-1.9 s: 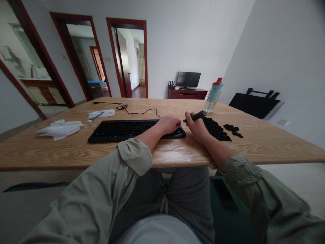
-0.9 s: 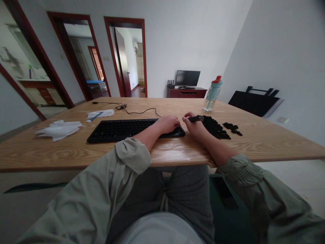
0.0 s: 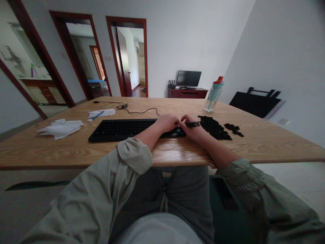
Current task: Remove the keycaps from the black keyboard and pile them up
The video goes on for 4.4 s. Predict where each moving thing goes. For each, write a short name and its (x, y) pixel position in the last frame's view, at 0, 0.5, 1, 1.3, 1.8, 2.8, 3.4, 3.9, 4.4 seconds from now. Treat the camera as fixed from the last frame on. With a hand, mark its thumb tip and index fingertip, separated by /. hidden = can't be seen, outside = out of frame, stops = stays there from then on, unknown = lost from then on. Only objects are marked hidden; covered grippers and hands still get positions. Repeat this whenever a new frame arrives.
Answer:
black-handled keycap puller: (192, 124) (194, 123) (194, 122) (194, 120) (187, 119) (186, 122) (186, 121) (188, 120) (201, 116)
right hand: (180, 123)/(181, 122) (181, 122)/(182, 121) (181, 121)/(183, 122) (180, 117)/(183, 118) (177, 114)/(177, 115) (178, 116)/(176, 115) (178, 116)/(177, 115) (180, 114)/(179, 114) (191, 108)/(188, 109)

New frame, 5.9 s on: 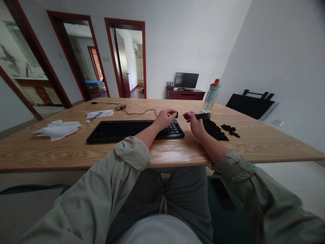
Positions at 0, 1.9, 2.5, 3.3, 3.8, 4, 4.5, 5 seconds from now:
black-handled keycap puller: (199, 116) (240, 121) (191, 100) (190, 111) stops
left hand: (176, 115)/(177, 114) (174, 121)/(174, 122) (156, 113)/(156, 113) (137, 120)/(137, 121) (137, 121)/(137, 121) (137, 120)/(137, 121) (150, 116)/(152, 115) (176, 121)/(177, 122)
right hand: (189, 112)/(184, 116) (237, 127)/(242, 128) (188, 92)/(182, 106) (179, 113)/(180, 118) stops

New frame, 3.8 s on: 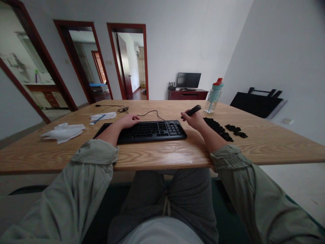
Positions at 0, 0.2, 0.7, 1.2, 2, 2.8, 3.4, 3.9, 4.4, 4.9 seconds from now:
left hand: (140, 122)/(140, 122) (140, 122)/(140, 122) (153, 117)/(154, 117) (178, 121)/(180, 122) stops

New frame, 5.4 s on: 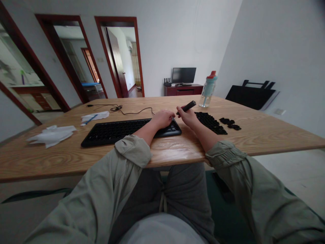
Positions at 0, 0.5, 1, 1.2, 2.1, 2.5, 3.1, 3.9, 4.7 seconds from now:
black-handled keycap puller: (187, 106) (188, 107) (187, 107) (186, 107) (184, 111) (184, 111) (184, 111) (183, 112) (181, 114)
right hand: (177, 107)/(178, 113) (176, 106)/(178, 112) (176, 108)/(177, 113) (176, 111)/(177, 111) (174, 114)/(175, 115) (174, 113)/(175, 114) (172, 111)/(174, 112) stops

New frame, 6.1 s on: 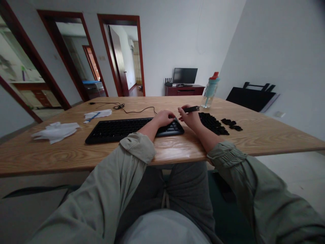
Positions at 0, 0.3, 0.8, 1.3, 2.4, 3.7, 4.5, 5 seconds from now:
black-handled keycap puller: (191, 109) (191, 109) (190, 108) (189, 110) (190, 109) (188, 111) (178, 117) (176, 116)
right hand: (178, 108)/(181, 111) (177, 107)/(181, 110) (178, 108)/(180, 111) (177, 110)/(178, 110) (178, 110)/(178, 111) (177, 110)/(175, 108) (178, 119)/(176, 120) (177, 117)/(174, 117)

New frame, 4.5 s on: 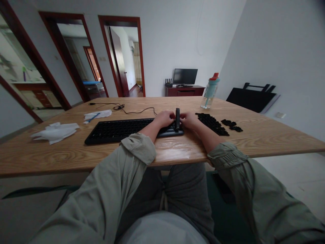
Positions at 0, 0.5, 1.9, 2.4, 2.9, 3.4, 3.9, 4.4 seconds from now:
black-handled keycap puller: (178, 118) (176, 117) (177, 99) (180, 99) (175, 99) (169, 99) (184, 95) (252, 120)
left hand: (173, 119)/(175, 120) (173, 117)/(175, 118) (177, 121)/(175, 120) (176, 122)/(175, 122) (175, 117)/(174, 118) (163, 104)/(163, 103) (167, 107)/(169, 99) (146, 109)/(147, 106)
right hand: (178, 120)/(176, 120) (177, 118)/(174, 118) (172, 94)/(172, 101) (171, 93)/(169, 97) unknown

